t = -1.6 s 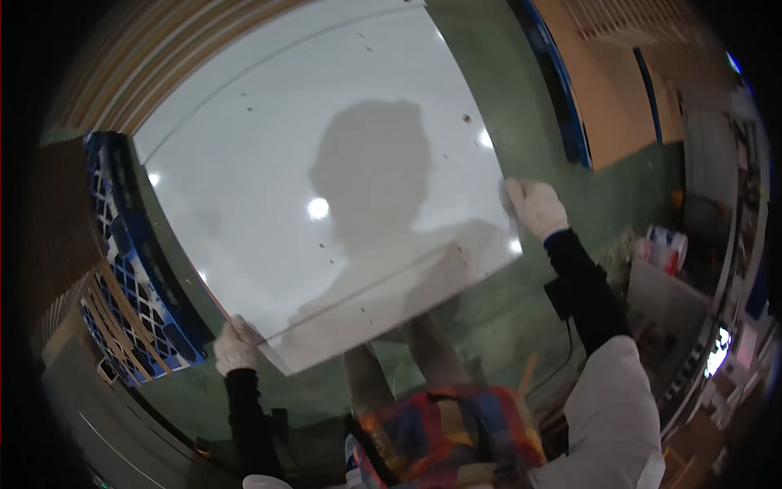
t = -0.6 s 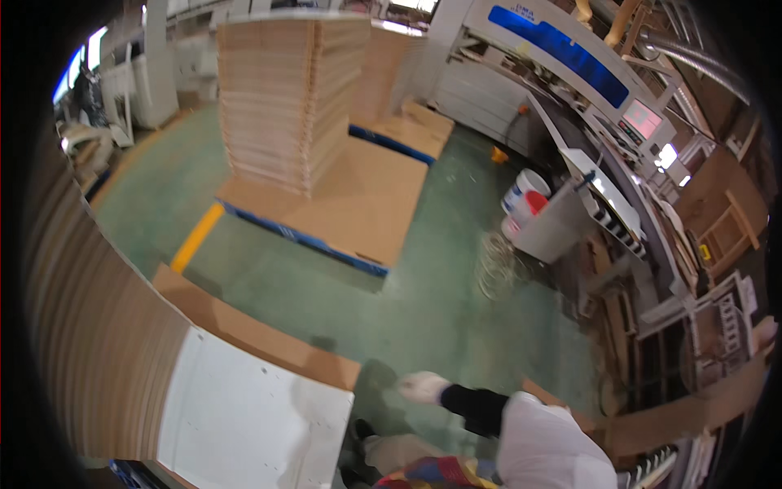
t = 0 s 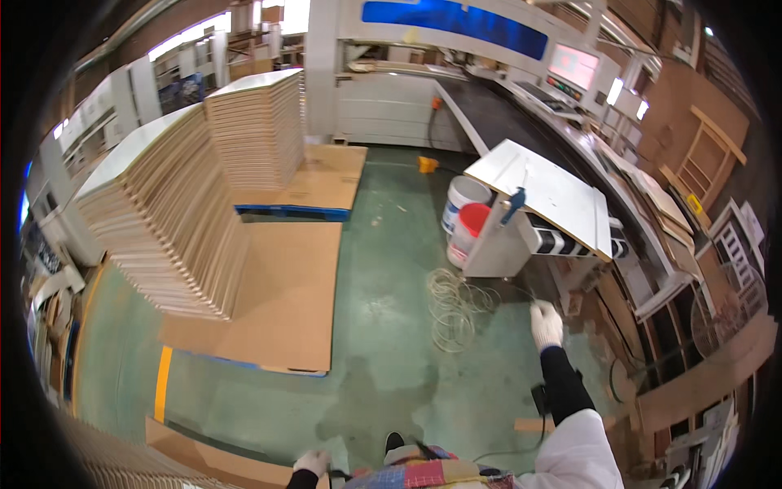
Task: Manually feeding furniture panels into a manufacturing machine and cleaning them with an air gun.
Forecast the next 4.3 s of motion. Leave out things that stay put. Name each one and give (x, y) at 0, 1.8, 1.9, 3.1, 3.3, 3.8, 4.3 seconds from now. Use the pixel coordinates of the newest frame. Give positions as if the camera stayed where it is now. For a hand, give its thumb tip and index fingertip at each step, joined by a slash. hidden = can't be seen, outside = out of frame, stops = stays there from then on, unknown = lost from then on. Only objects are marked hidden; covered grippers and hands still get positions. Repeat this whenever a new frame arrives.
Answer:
white grooved furniture panel: (546, 193) (521, 175) (522, 176) (523, 175) (520, 175) (524, 178) (526, 180)
blue air gun: (516, 202) (580, 178) (588, 181) (594, 249) (537, 229) (553, 251) (567, 274)
left hand: (329, 463)/(318, 462) (463, 194)/(458, 208) (463, 194)/(457, 208) (469, 183)/(464, 197) stops
right hand: (529, 304)/(532, 301) (575, 182)/(575, 187) (583, 185)/(582, 190) (587, 261)/(581, 271) (524, 232)/(524, 249) unknown

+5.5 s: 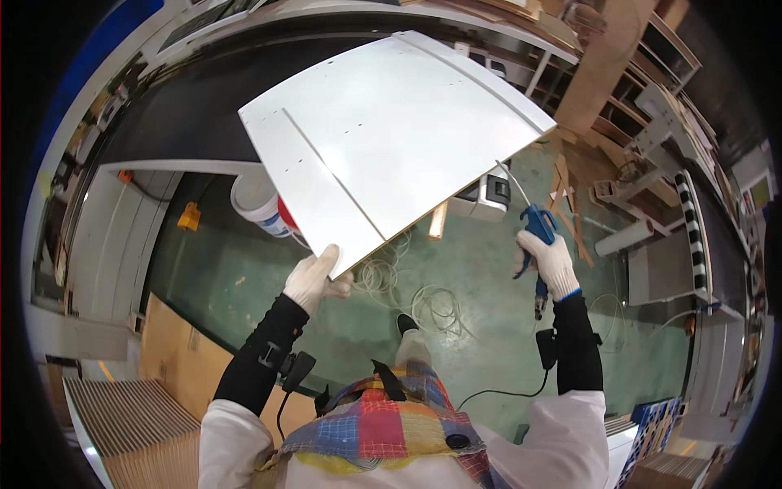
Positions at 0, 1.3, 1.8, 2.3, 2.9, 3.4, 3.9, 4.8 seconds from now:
white grooved furniture panel: (391, 141) (292, 101) (171, 340) (245, 475) (331, 473) (343, 445) stops
left hand: (332, 246)/(344, 262) (288, 138)/(267, 119) (166, 434)/(161, 392) outside (365, 474)/(370, 476) (376, 413)/(380, 412) (391, 403)/(387, 393) (392, 405)/(387, 397)
right hand: (522, 236)/(521, 243) (504, 32)/(494, 25) (260, 51)/(253, 21) (144, 368)/(155, 360) (252, 435)/(246, 416) (277, 421)/(275, 406) stops

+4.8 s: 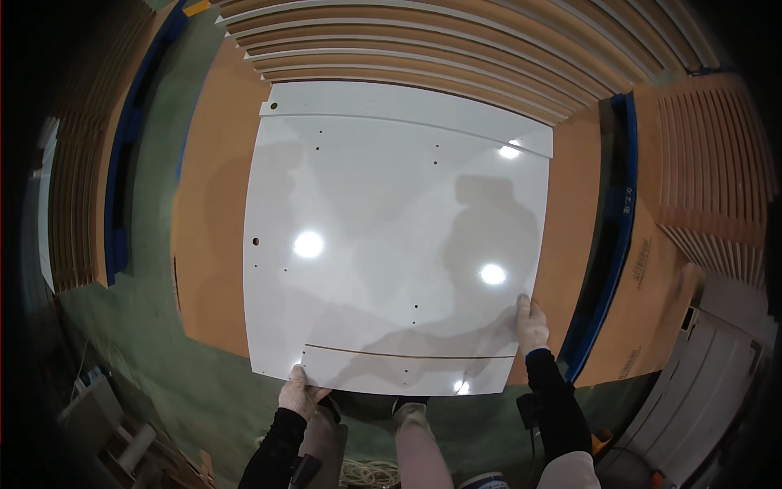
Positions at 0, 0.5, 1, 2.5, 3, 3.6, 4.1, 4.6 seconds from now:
white grooved furniture panel: (397, 235) (363, 242) (427, 258) hidden hidden hidden (522, 349) (522, 349)
left hand: (295, 366)/(311, 365) (296, 369)/(311, 368) (286, 364)/(301, 359) outside/(615, 482) (673, 462)/(673, 453) (684, 477)/(685, 474) (673, 484)/(674, 473) outside
right hand: (522, 295)/(526, 302) (524, 294)/(523, 299) (519, 299)/(521, 309) outside outside outside outside unknown

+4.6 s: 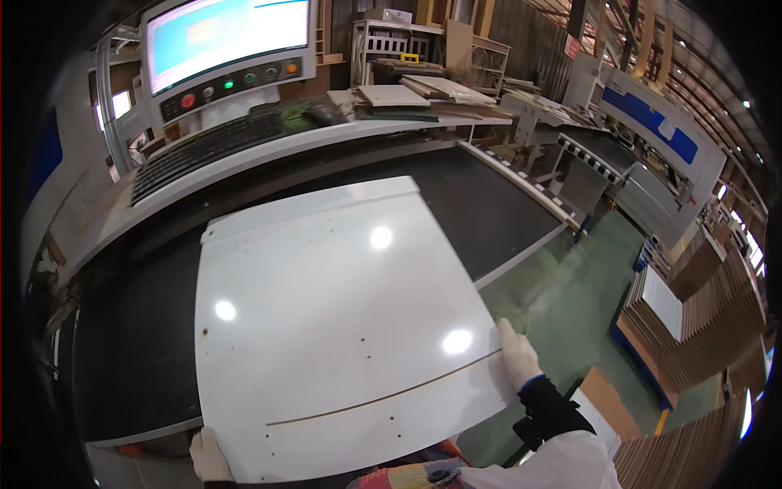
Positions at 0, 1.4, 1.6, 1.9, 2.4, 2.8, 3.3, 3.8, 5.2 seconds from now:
left hand: (203, 428)/(210, 436) (378, 334)/(369, 326) outside unknown
right hand: (501, 343)/(500, 323) (479, 219)/(475, 211) (372, 266)/(362, 249) outside outside unknown

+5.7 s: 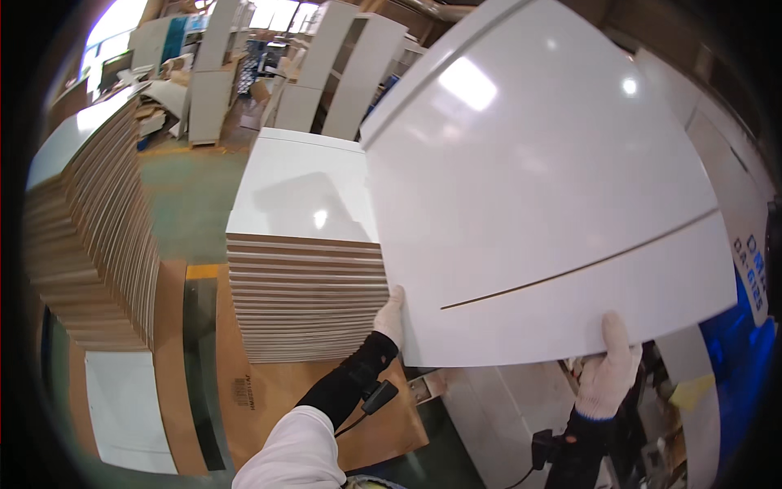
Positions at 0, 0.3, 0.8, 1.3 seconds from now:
white grooved furniture panel: (544, 202) (553, 264) (551, 387) outside
left hand: (396, 288)/(411, 292) (368, 292)/(383, 296) (358, 305)/(358, 301) (526, 433)/(502, 419)
right hand: (611, 317)/(616, 306) (678, 443)/(686, 428) outside unknown

